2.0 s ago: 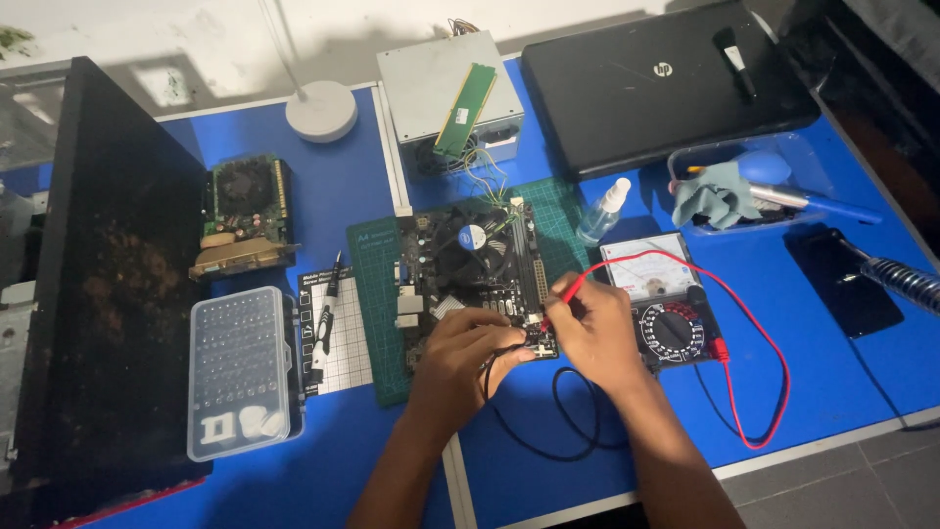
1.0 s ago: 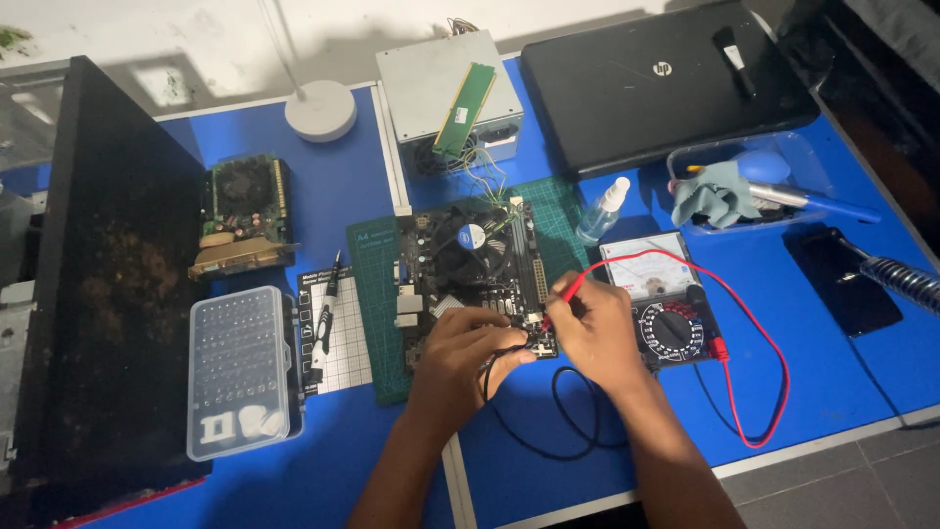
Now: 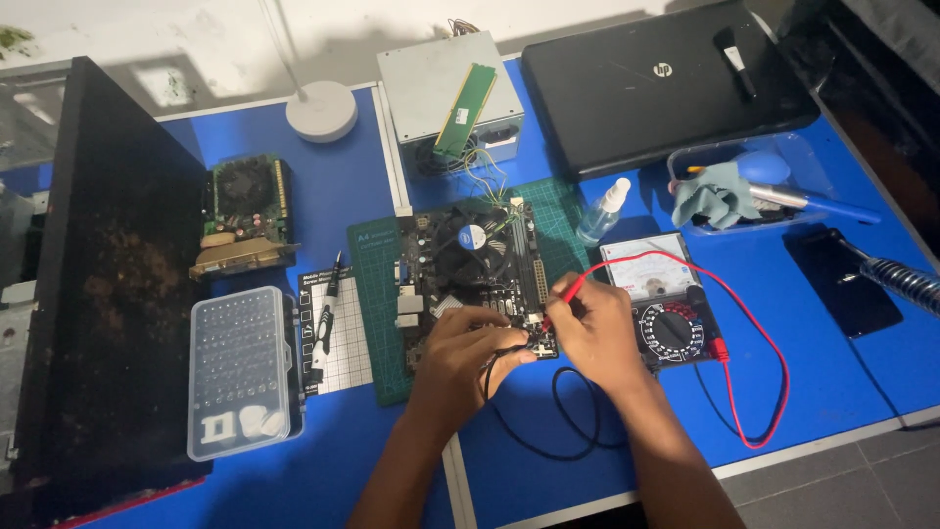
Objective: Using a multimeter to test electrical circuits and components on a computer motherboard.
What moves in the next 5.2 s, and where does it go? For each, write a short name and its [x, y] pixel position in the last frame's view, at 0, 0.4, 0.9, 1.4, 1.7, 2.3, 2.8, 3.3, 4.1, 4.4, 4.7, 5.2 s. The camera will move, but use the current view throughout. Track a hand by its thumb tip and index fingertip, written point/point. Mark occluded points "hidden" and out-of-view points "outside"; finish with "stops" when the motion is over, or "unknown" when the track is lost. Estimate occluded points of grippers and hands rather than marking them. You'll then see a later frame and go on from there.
black multimeter probe: [511, 348] [512, 349] [511, 349] [512, 349] [513, 351] [513, 352] [515, 351] [507, 348] [496, 341] [469, 322] [464, 318] [468, 325]
left hand: [532, 351]/[527, 344] [533, 351]/[525, 345] [531, 349]/[527, 342] [532, 350]/[528, 343] [531, 350]/[530, 345] [533, 352]/[529, 347] [534, 353]/[532, 346] [530, 347]/[526, 345] [523, 338]/[513, 331] [488, 319]/[479, 315] [489, 314]/[475, 311] [496, 321]/[482, 315]
right hand: [554, 294]/[553, 312] [558, 294]/[557, 309] [560, 295]/[556, 309] [560, 293]/[556, 308] [561, 293]/[560, 303] [560, 294]/[557, 309] [563, 294]/[560, 312] [562, 293]/[561, 307] [564, 289]/[566, 302] [555, 283]/[556, 293] [546, 286]/[544, 290] [535, 292]/[536, 299]

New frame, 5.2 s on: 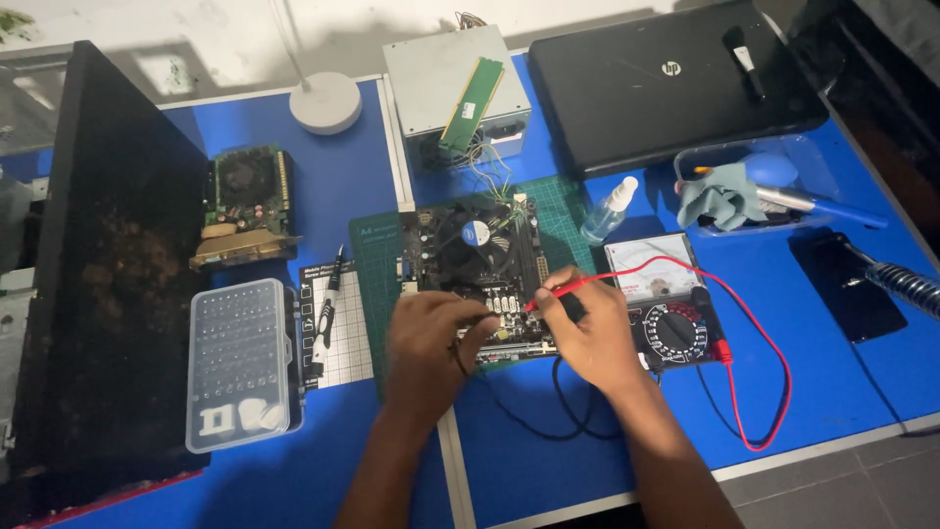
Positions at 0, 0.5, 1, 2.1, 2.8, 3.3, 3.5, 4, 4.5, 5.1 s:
black multimeter probe: [473, 322] [479, 323] [502, 325] [506, 326] [508, 326] [507, 326] [493, 324] [465, 317] [486, 322] [487, 321]
left hand: [502, 318]/[487, 312] [503, 320]/[491, 313] [520, 325]/[513, 321] [519, 325]/[517, 322] [518, 328]/[516, 321] [520, 328]/[515, 322] [517, 325]/[507, 317] [493, 308]/[479, 312] [509, 320]/[498, 316] [507, 320]/[499, 316]

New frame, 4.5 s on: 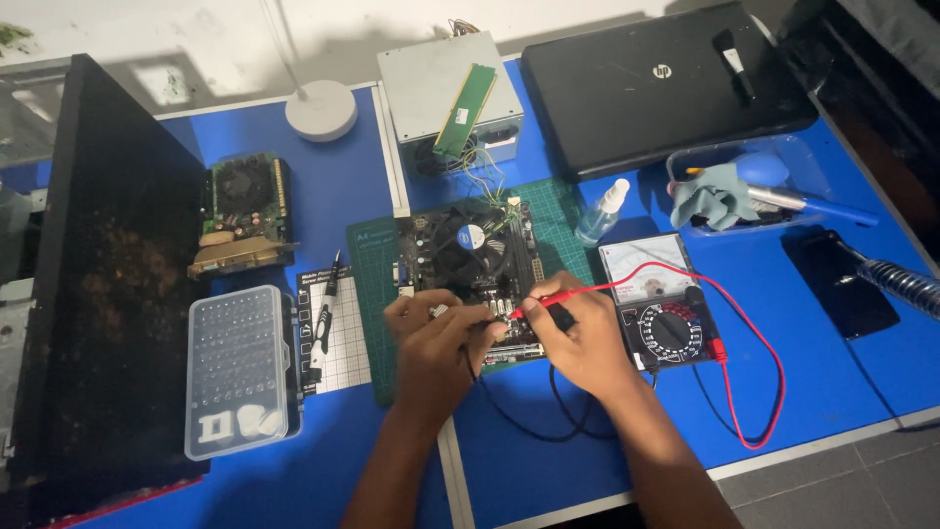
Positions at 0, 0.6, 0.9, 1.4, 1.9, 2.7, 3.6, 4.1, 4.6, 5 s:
red multimeter probe: [542, 301] [545, 300] [551, 298] [546, 300] [545, 300] [556, 293] [543, 292] [547, 294] [571, 288] [572, 284]
black multimeter probe: [480, 325] [481, 323] [470, 322] [488, 330] [486, 331] [469, 326] [429, 310] [407, 316] [400, 314] [403, 326]
left hand: [503, 322]/[492, 319] [501, 323]/[493, 319] [499, 319]/[484, 315] [510, 328]/[500, 326] [509, 327]/[500, 325] [495, 321]/[483, 318] [451, 290]/[441, 297] [428, 291]/[421, 297] [423, 292]/[422, 301] [423, 298]/[422, 310]
right hand: [528, 298]/[528, 303] [528, 298]/[531, 303] [537, 294]/[537, 302] [532, 298]/[535, 309] [529, 296]/[532, 305] [537, 288]/[540, 291] [525, 292]/[528, 292] [531, 294]/[529, 293] [556, 281]/[554, 286] [565, 274]/[562, 280]

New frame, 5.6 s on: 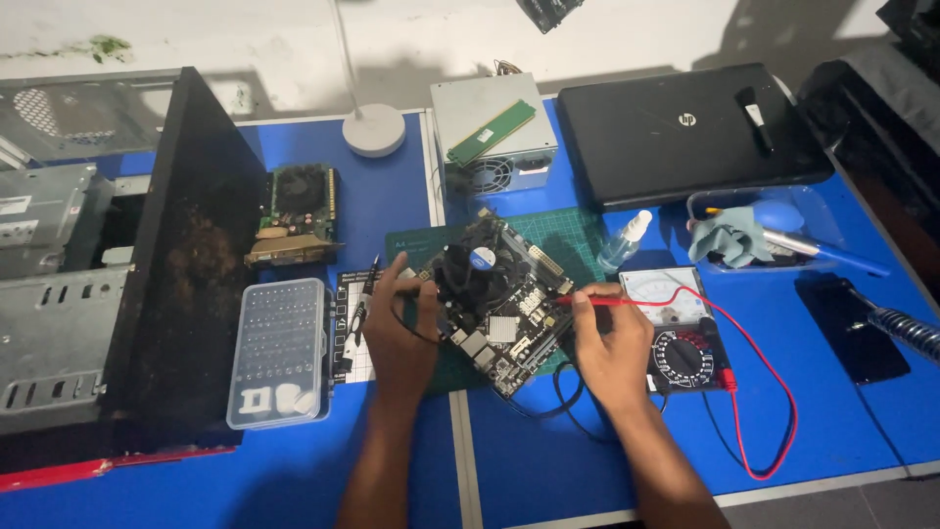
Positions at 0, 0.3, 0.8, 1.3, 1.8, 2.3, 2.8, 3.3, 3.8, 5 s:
red multimeter probe: [590, 300] [585, 306] [574, 313] [581, 305] [580, 302] [582, 302] [585, 310] [584, 310] stops
black multimeter probe: [410, 306] [411, 311] [414, 317] [413, 346] [412, 358] [518, 383] [528, 374] [528, 364] [526, 367] [529, 373]
left hand: [430, 283]/[417, 274] [426, 282]/[426, 295] [436, 294]/[432, 312] [432, 320]/[431, 336] [432, 335]/[430, 350] [542, 394]/[530, 381] [546, 385]/[536, 388] [547, 388]/[541, 387] [551, 383]/[546, 388] [551, 380]/[552, 386]
right hand: [584, 292]/[581, 297] [577, 297]/[574, 306] [561, 309]/[557, 308] [573, 305]/[563, 304] [571, 302]/[563, 303] [571, 301]/[570, 310] [572, 308]/[576, 317] [568, 310]/[573, 327] [569, 313]/[574, 333] [565, 313]/[570, 336]

